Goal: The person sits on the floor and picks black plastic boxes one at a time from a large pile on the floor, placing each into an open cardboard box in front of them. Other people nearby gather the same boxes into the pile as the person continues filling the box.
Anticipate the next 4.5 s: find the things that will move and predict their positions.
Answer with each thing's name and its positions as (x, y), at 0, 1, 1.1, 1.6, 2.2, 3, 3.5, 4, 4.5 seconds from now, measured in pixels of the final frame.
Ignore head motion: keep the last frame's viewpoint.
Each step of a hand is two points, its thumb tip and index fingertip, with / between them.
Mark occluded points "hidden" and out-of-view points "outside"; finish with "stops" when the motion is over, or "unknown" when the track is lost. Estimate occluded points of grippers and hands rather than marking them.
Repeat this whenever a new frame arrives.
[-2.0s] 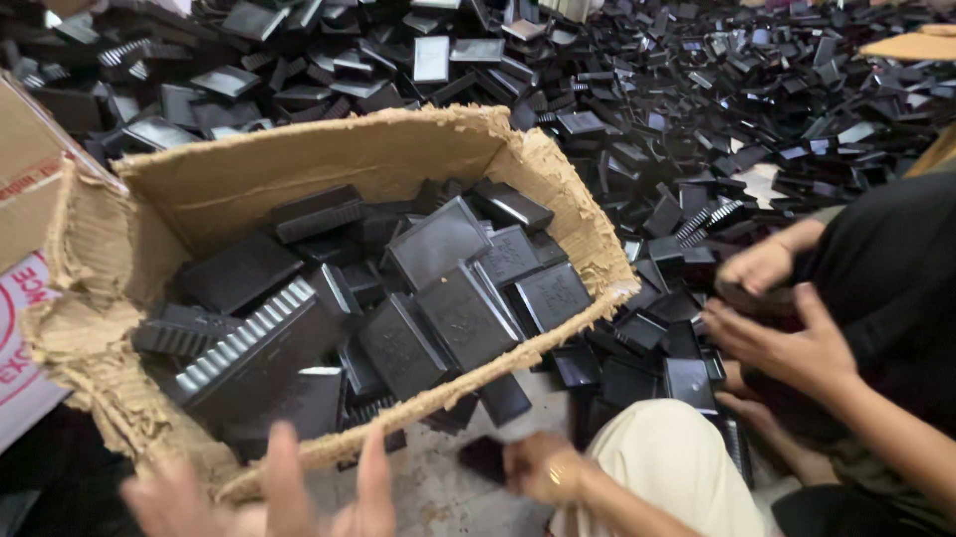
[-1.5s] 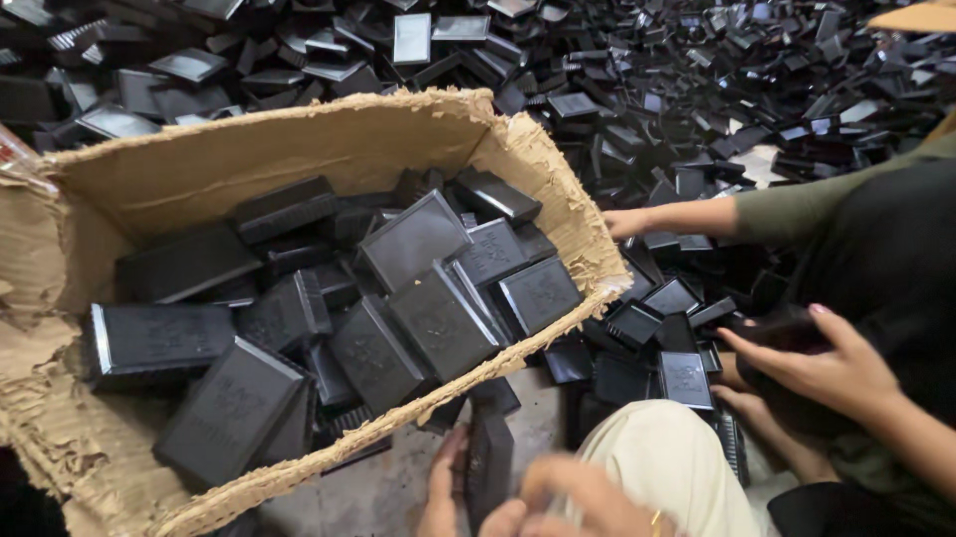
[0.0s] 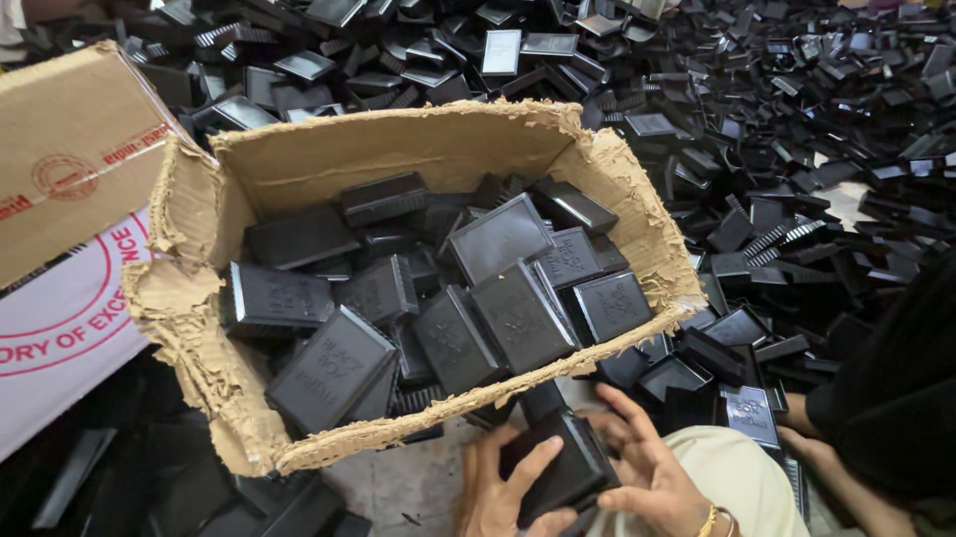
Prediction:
black plastic box: (556, 467) (605, 451) (677, 321) (424, 234) stops
black plastic box: hidden hidden hidden hidden hidden (484, 479) (514, 503) (566, 499) (552, 486)
left hand: (569, 520)/(556, 444) (543, 485)/(519, 430) (517, 464)/(496, 415) (497, 470)/(501, 407) (464, 440)/(455, 424) (484, 509)/(468, 436) outside/(478, 489) (546, 534)/(542, 486) (537, 535)/(515, 481)
right hand: (602, 503)/(598, 389) (656, 453)/(644, 410) (720, 346)/(719, 305) (644, 402)/(638, 359) (610, 373)/(605, 354) (639, 395)/(652, 353) (634, 533)/(610, 426) outside/(589, 411) (588, 504)/(580, 447)

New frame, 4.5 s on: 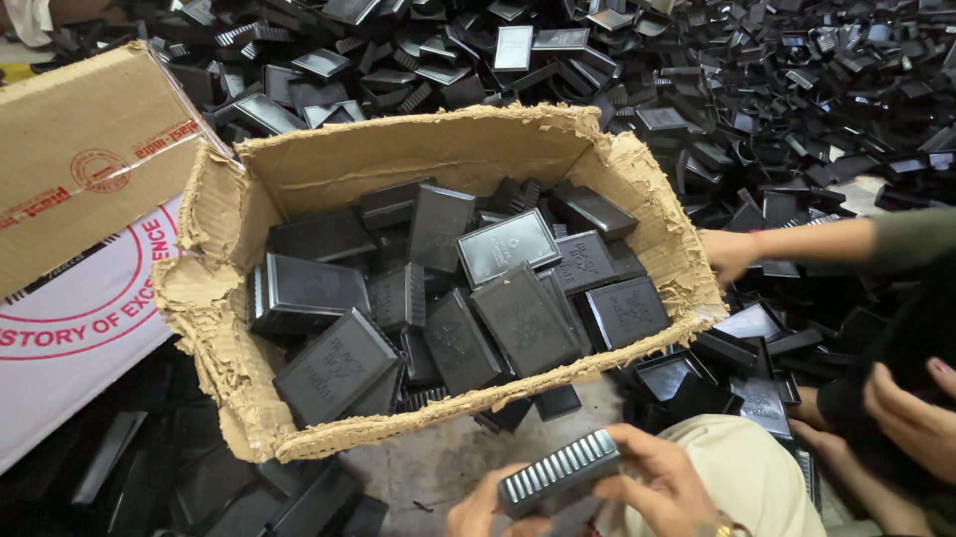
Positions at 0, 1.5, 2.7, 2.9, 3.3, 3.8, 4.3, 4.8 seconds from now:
black plastic box: (560, 473) (505, 214) stops
black plastic box: hidden hidden hidden (504, 500) (524, 470) (559, 466) (563, 468) (566, 448)
left hand: (545, 521)/(524, 469) (476, 511)/(459, 420) (510, 484)/(514, 451) (504, 482)/(507, 436) (533, 499)/(513, 418) (548, 505)/(535, 441) (561, 499)/(544, 444) (549, 488)/(539, 434)
right hand: (596, 491)/(588, 436) (703, 341)/(710, 321) (618, 312)/(635, 287) (650, 275)/(681, 260) (722, 408)/(747, 327) (590, 499)/(584, 394) (591, 453)/(585, 402) (591, 449)/(577, 420)

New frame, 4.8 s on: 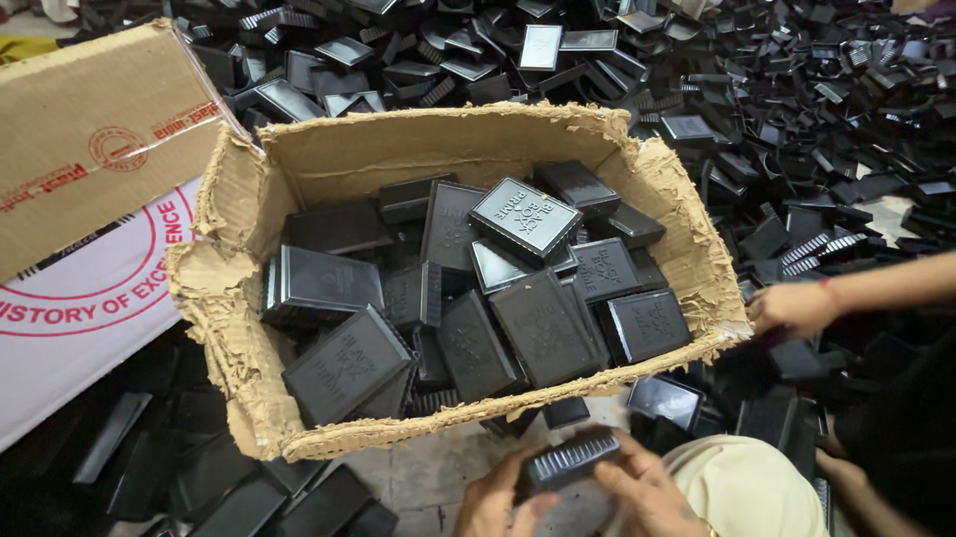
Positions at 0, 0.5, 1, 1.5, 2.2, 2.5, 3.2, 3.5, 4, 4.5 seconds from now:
black plastic box: (571, 461) (501, 270) (468, 288) stops
black plastic box: hidden hidden (439, 491) (456, 456) (506, 467) (515, 464) (550, 474) (429, 264) (391, 252) (391, 252)
left hand: (553, 503)/(546, 446) (393, 458)/(341, 424) (423, 489)/(410, 444) (468, 485)/(435, 439) (500, 493)/(495, 431) (526, 509)/(521, 442) (524, 503)/(511, 436) (478, 446)/(466, 415) (505, 476)/(509, 411) (519, 476)/(516, 431)
right hand: (598, 464)/(584, 432) (636, 380)/(696, 282) (701, 417)/(706, 387) (542, 510)/(534, 464) (542, 522)/(534, 423) (552, 488)/(560, 398) (597, 494)/(606, 441) (584, 346)/(630, 251) (704, 331)/(711, 304) (678, 353)/(688, 317)

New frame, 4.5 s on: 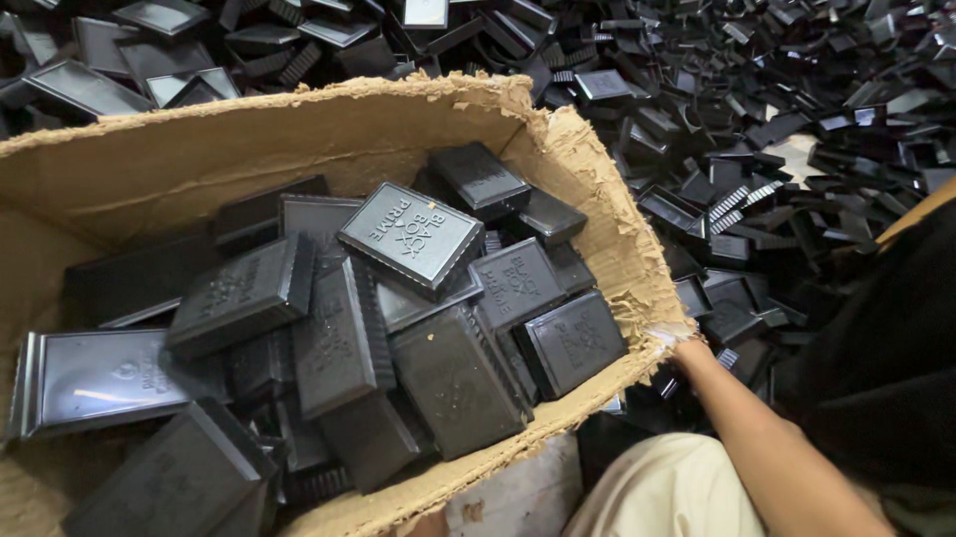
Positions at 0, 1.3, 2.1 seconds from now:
torn open cardboard box: (306, 313) (325, 358) (331, 367)
left hand: (465, 497)/(456, 448) (468, 516)/(465, 481) outside
right hand: (618, 327)/(625, 288) (598, 283)/(619, 239) (780, 495)/(828, 385)

